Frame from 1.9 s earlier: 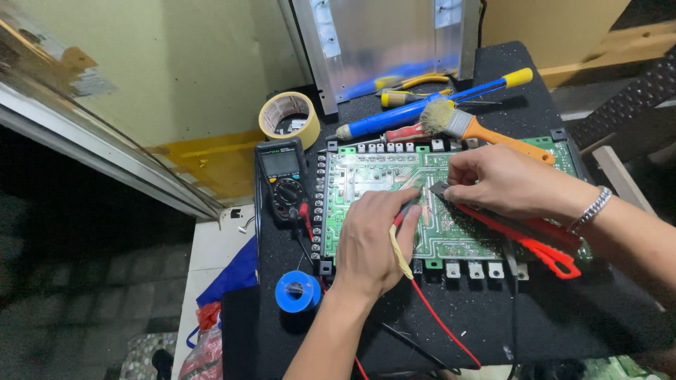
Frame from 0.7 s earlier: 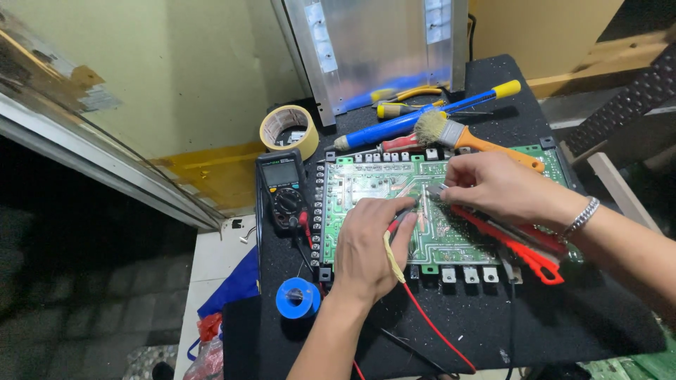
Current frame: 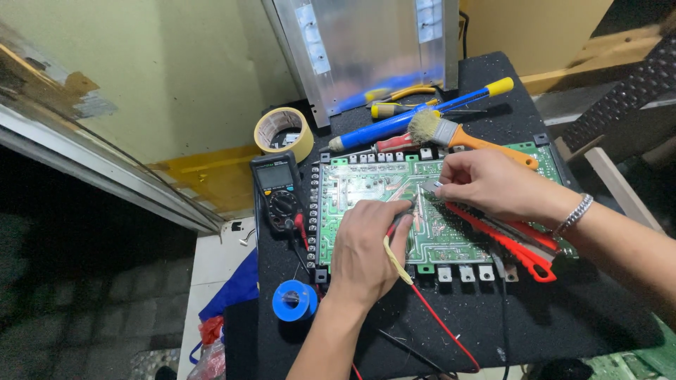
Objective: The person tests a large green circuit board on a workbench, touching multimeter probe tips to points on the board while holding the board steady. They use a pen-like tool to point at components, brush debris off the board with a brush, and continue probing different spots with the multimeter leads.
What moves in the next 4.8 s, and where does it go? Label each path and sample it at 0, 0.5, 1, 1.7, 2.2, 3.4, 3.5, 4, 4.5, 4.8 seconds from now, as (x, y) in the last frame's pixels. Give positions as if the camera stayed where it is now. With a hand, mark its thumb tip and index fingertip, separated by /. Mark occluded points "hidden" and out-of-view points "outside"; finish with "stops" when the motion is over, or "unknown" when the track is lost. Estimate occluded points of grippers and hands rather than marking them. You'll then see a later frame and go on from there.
red utility knife: (496, 230) (502, 217) (525, 196) (510, 221) stops
orange-handled paintbrush: (467, 140) (467, 140) (467, 140) (463, 73) (462, 166) (485, 138) stops
red multimeter probe with taped lead: (394, 226) (397, 226) (384, 219) (378, 218) (375, 219) (375, 222) (373, 224) (377, 228) stops
gray multimeter probe with black lead: (496, 259) (496, 259) (496, 259) (496, 259) (496, 259) (470, 236) (468, 232) (438, 257) (432, 264) (426, 255)
left hand: (407, 220)/(404, 205) (413, 224)/(411, 211) (394, 213)/(390, 194) (389, 209)/(383, 192) (383, 208)/(378, 193) (389, 216)/(381, 199) (389, 217)/(379, 199) (387, 225)/(379, 210) (390, 231)/(383, 211) (391, 232)/(385, 212)
right hand: (437, 193)/(452, 194) (448, 172)/(456, 176) (503, 139)/(523, 131) (463, 108)/(463, 94) (478, 161)/(491, 158) (471, 228)/(467, 213) (471, 223)/(458, 206) (423, 229)/(424, 204) (424, 234)/(417, 210) (426, 228)/(417, 206)

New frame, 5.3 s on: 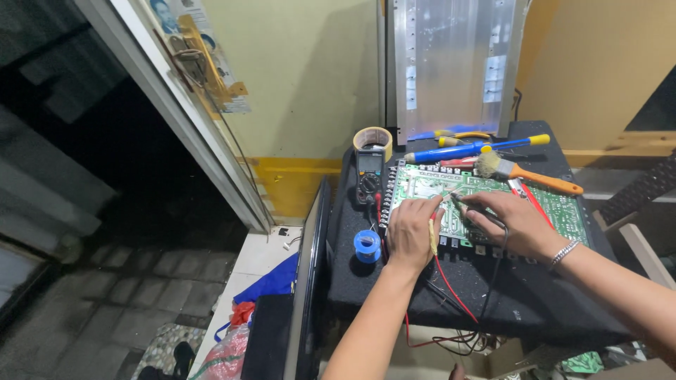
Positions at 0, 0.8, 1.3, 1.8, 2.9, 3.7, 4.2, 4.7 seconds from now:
red multimeter probe with taped lead: (434, 213) (436, 216) (437, 214) (436, 214) (447, 209) (654, 165) (639, 193) (625, 180)
gray multimeter probe with black lead: (475, 209) (477, 211) (474, 210) (481, 213) (506, 187) (443, 146) (494, 165) (499, 169)
left hand: (442, 214)/(440, 198) (442, 215)/(442, 198) (442, 214)/(441, 197) (447, 208)/(446, 191) (470, 209)/(470, 200) (459, 136)/(468, 138) (494, 169)/(493, 163) (501, 177)/(499, 169)
right hand: (470, 217)/(464, 200) (470, 219)/(465, 202) (468, 216)/(464, 202) (469, 214)/(472, 203) (475, 186)/(474, 173) (648, 154)/(624, 171) (625, 185)/(619, 192) (600, 174)/(597, 168)

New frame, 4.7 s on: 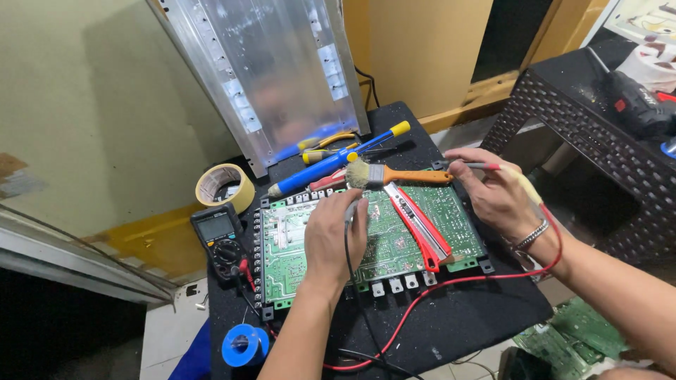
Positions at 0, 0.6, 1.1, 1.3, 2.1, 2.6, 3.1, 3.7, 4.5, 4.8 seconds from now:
orange-handled paintbrush: (394, 175) (404, 142) (396, 154) stops
red multimeter probe with taped lead: (475, 166) (472, 152) (442, 152) (460, 143) (471, 163) (467, 163) (467, 163) (470, 165) (473, 169) (471, 172)
gray multimeter probe with black lead: (352, 209) (369, 225) (368, 228) (367, 228) (358, 221) stops
left hand: (364, 203)/(359, 194) (378, 214)/(373, 199) (378, 215)/(373, 200) (376, 215)/(373, 200) (370, 211)/(365, 199) stops
right hand: (453, 166)/(450, 159) (447, 152)/(449, 142) (428, 156)/(426, 149) (441, 141)/(435, 137) (450, 171)/(453, 175) (449, 176)/(455, 181) (447, 178)/(453, 184) (446, 182)/(451, 188) stops

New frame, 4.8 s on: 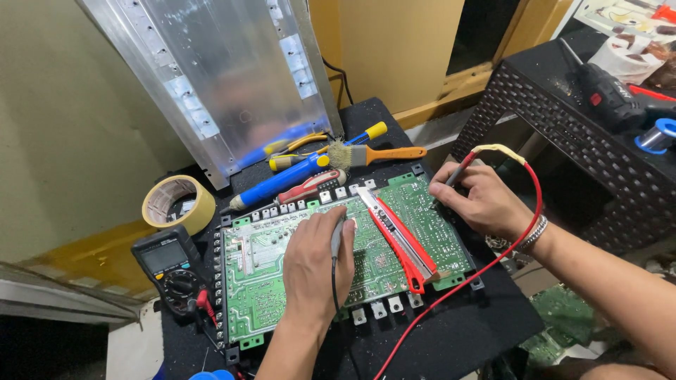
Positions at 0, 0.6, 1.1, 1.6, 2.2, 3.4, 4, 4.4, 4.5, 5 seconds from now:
right hand: (433, 189)/(436, 191) (433, 191)/(435, 192) (437, 186)/(440, 192) (437, 189)/(441, 196) (438, 189)/(439, 193) (437, 197)/(439, 201) (439, 199)/(442, 202) (437, 200)/(442, 204) stops

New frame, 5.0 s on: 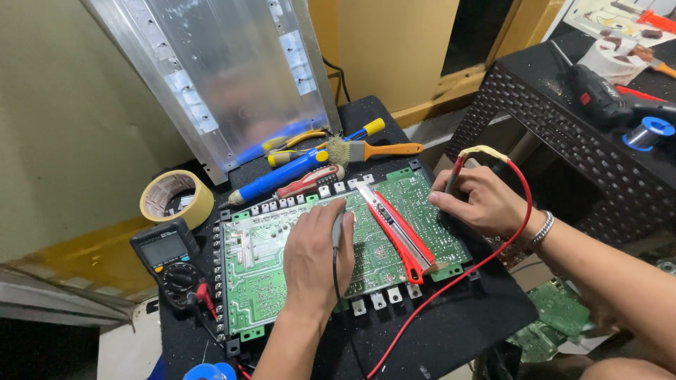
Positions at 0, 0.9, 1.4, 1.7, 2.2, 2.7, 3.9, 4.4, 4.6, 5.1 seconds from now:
red utility knife: (395, 229) (395, 229) (395, 229) (391, 237) (387, 256) stops
red multimeter probe with taped lead: (453, 177) (439, 195) (444, 194) (425, 227) (453, 174) (428, 184) (424, 195) stops
gray multimeter probe with black lead: (338, 228) (339, 229) (336, 230) (325, 225) (315, 219) (349, 228) (352, 232) (358, 234) stops
left hand: (349, 217)/(343, 204) (352, 217)/(345, 202) (347, 214)/(341, 201) (333, 209)/(328, 194) (326, 205)/(319, 190) (364, 225)/(361, 202) (366, 229)/(366, 207) (371, 231)/(370, 207) stops
right hand: (432, 198)/(436, 200) (422, 211)/(420, 204) (419, 206)/(414, 201) (404, 230)/(396, 213) (429, 177)/(416, 167) (407, 190)/(407, 183) (406, 197)/(400, 192) stops

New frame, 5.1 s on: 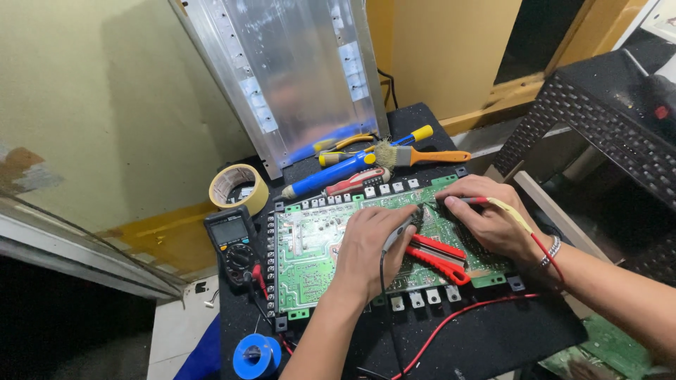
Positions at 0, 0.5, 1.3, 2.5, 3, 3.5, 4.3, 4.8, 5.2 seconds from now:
red multimeter probe with taped lead: (467, 201) (470, 201) (470, 198) (474, 201) (473, 204) (477, 203) (479, 199) (487, 196) (489, 196)
left hand: (410, 230)/(412, 207) (409, 229)/(409, 203) (405, 230)/(405, 206) (408, 228)/(405, 218) (408, 227)/(407, 222) (411, 228)/(409, 222) stops
right hand: (449, 201)/(442, 197) (451, 200)/(445, 198) (456, 198)/(448, 203) (459, 201)/(451, 206) (457, 204)/(448, 209) (462, 201)/(455, 209) (464, 197)/(458, 206) (473, 190)/(465, 200) (475, 189)/(468, 199)

